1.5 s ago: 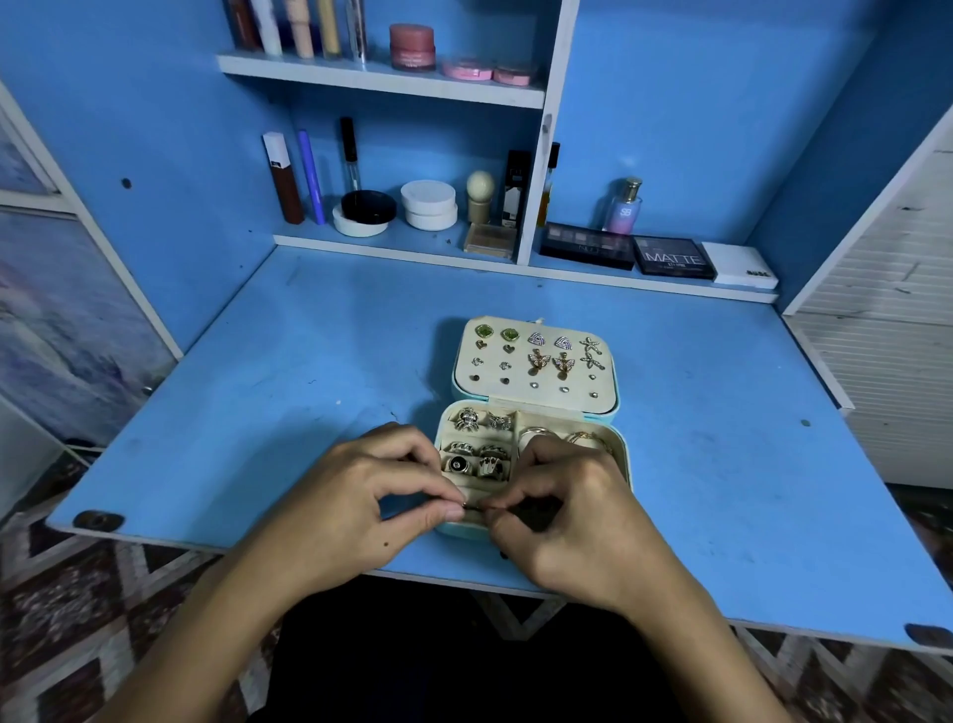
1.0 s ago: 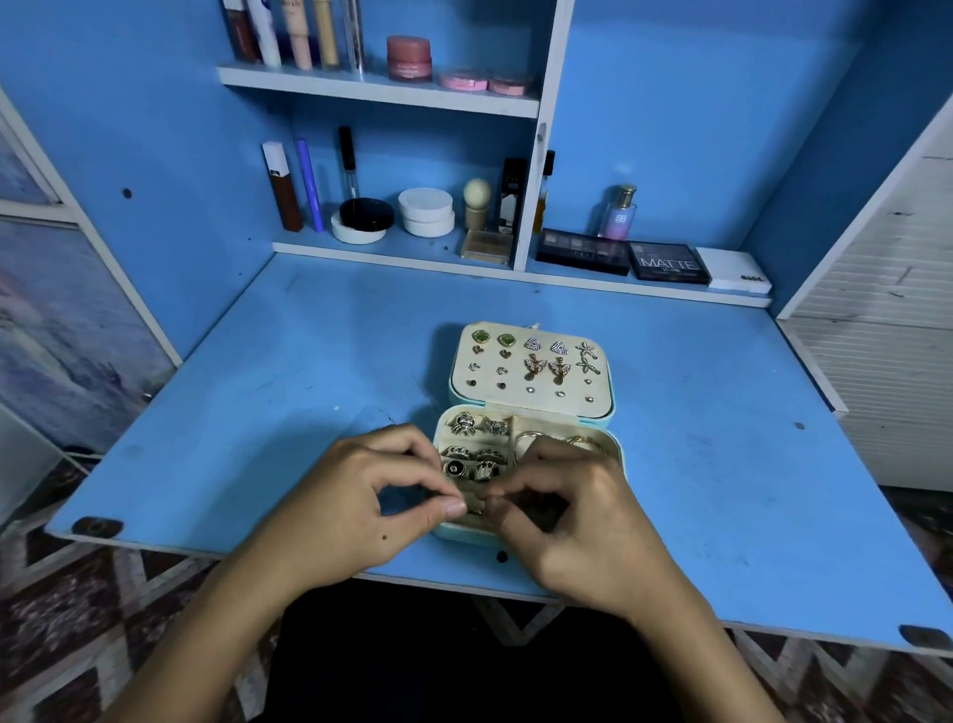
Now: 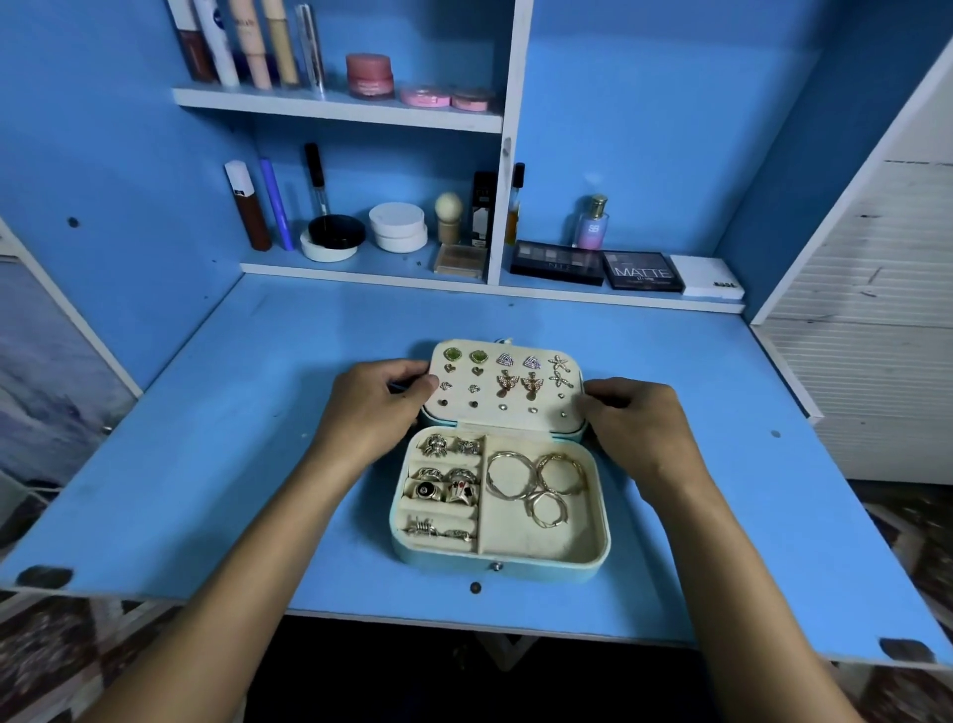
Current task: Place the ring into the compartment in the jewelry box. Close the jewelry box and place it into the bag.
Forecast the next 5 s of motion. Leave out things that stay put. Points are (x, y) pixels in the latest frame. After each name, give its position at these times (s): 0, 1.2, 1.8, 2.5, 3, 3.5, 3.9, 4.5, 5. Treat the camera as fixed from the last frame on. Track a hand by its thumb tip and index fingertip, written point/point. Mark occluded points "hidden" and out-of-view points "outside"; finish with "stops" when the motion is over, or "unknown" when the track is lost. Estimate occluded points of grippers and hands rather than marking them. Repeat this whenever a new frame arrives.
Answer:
turquoise jewelry box: (500, 462) (499, 389) (501, 384) (502, 416) (503, 417) (503, 421) (504, 421) (506, 381) (512, 356)
left hand: (431, 376)/(434, 362) (435, 316)/(431, 304) (422, 320)/(428, 287) (391, 428)/(420, 390) (446, 477)/(451, 394) (443, 476)/(448, 404) (448, 483)/(455, 406) (456, 381)/(468, 341) (491, 401)/(509, 320)
right hand: (582, 400)/(567, 401) (569, 337)/(573, 326) (588, 343)/(589, 304) (605, 421)/(587, 396) (552, 486)/(553, 403) (549, 487)/(551, 413) (543, 491)/(550, 410) (536, 427)/(549, 348) (538, 401)/(547, 331)

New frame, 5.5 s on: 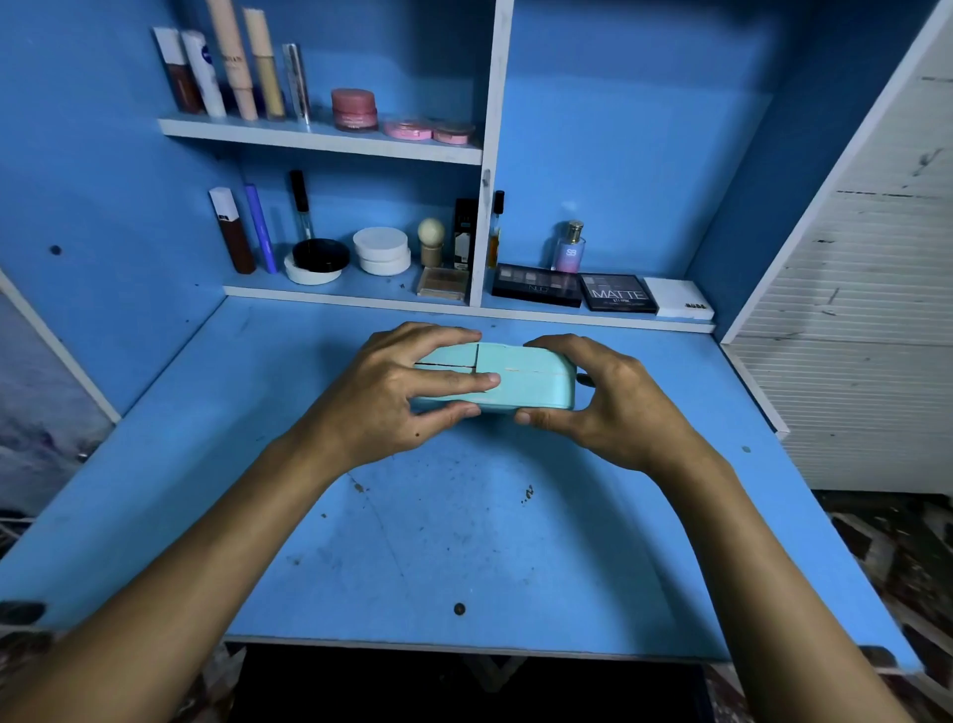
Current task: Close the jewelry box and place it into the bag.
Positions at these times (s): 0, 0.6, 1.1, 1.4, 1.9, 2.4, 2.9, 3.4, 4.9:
turquoise jewelry box: (491, 377) (486, 385) (484, 427) (478, 438) (477, 463) (476, 489) (476, 497) stops
left hand: (472, 401)/(491, 370) (458, 369)/(455, 315) (441, 454)/(441, 380) (444, 465)/(442, 393) (429, 428)/(430, 397) (419, 432)/(425, 401) (430, 261)/(440, 209) outside outside
right hand: (518, 418)/(526, 350) (516, 424)/(527, 356) (522, 449)/(524, 410) (541, 419)/(533, 411) (544, 425)/(541, 402) (548, 431)/(544, 407) (593, 260)/(595, 224) outside outside

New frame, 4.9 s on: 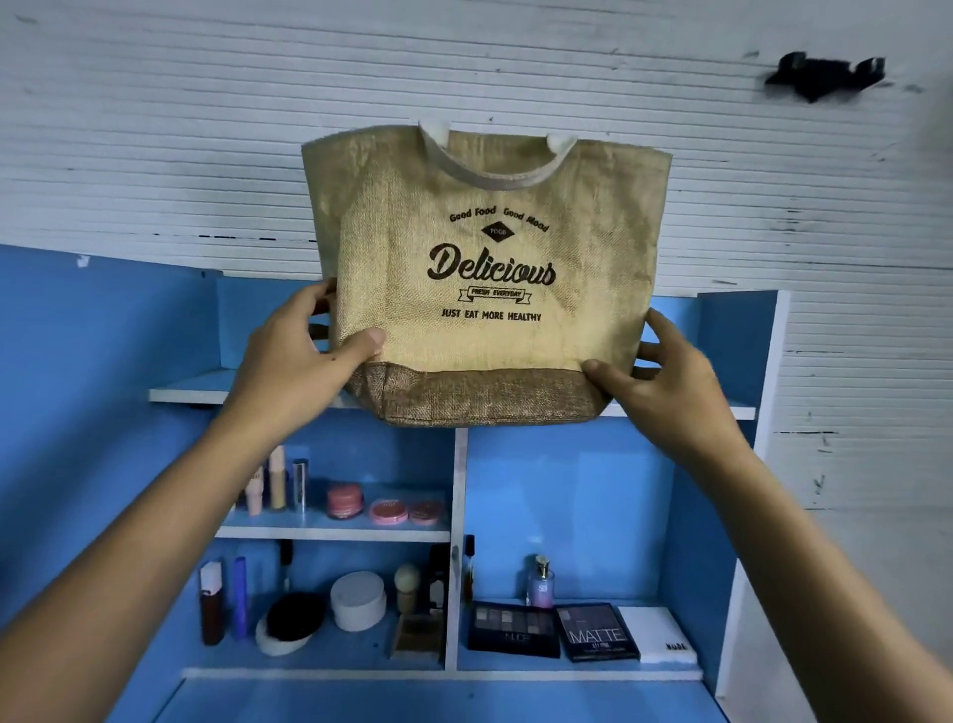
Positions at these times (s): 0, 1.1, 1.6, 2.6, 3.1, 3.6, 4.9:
turquoise jewelry box: outside outside outside outside outside outside (441, 637)
burlap tote bag: (485, 276) (461, 631) (464, 688) (459, 710) (459, 710) (459, 710) outside
left hand: (380, 330)/(343, 277) (359, 705)/(328, 629) outside/(325, 697) outside outside outside (386, 705)/(364, 609)
right hand: (586, 360)/(622, 304) (564, 715)/(604, 625) outside/(595, 693) outside outside outside outside/(471, 592)

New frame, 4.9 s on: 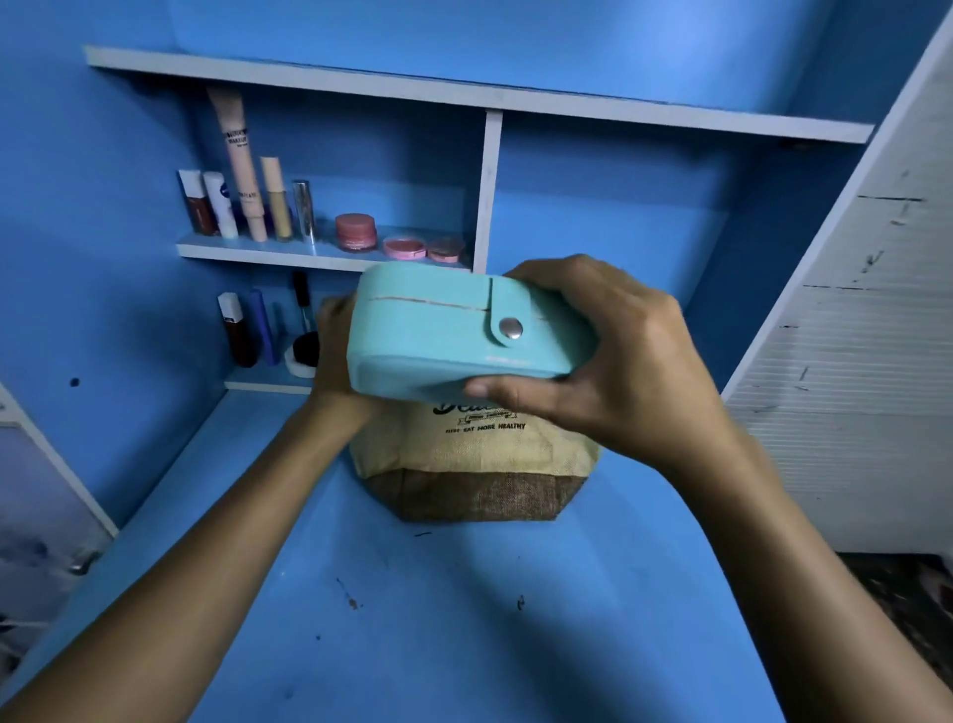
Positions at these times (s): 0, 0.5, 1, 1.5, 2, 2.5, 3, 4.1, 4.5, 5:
turquoise jewelry box: (469, 335) (481, 235) (465, 293) (469, 335) (458, 381) (454, 399) (455, 404) hidden hidden hidden
burlap tote bag: (474, 440) (480, 417) (482, 417) (478, 417) (488, 411) (489, 414) (490, 401) (495, 401) (484, 421) (488, 424)
left hand: (413, 403)/(386, 331) (438, 381)/(422, 373) (435, 378)/(420, 371) (438, 385)/(423, 379) (443, 405)/(434, 406) (467, 436)/(464, 444) (467, 431)/(464, 438) (514, 351)/(492, 382) (608, 356)/(567, 381) (591, 363)/(570, 380)
right hand: (474, 379)/(509, 279) (482, 252)/(521, 182) (464, 298)/(488, 237) (461, 343)/(495, 293) (462, 402)/(449, 347) (455, 414)/(452, 382) (471, 423)/(473, 385) (596, 278)/(602, 253) (630, 347)/(623, 365) (642, 348)/(625, 365)

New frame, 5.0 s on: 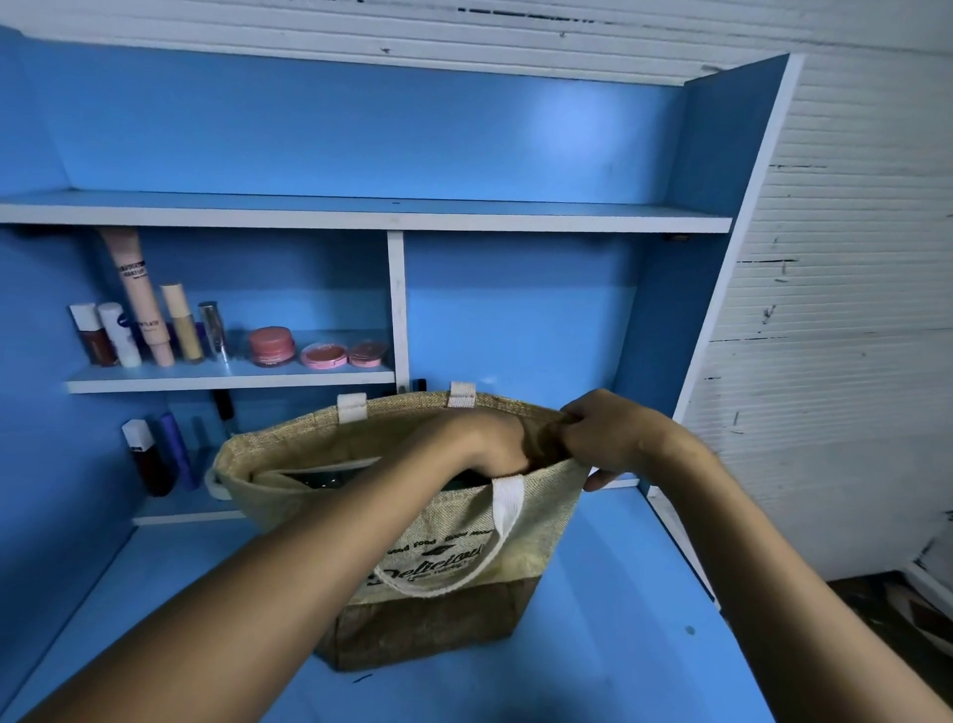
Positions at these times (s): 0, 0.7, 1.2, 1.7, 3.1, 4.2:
burlap tote bag: (424, 537) (425, 537) (420, 537) (416, 537) (470, 549) (672, 621)
left hand: (523, 455)/(505, 474) (499, 456)/(486, 465) (414, 462)/(381, 466) (312, 457)/(278, 467) (296, 414)/(316, 420) (578, 389)/(583, 424)
right hand: (568, 437)/(554, 456) (569, 439)/(549, 453) (566, 441)/(554, 454) (566, 446)/(558, 452) (645, 533)/(620, 490) outside/(860, 711)

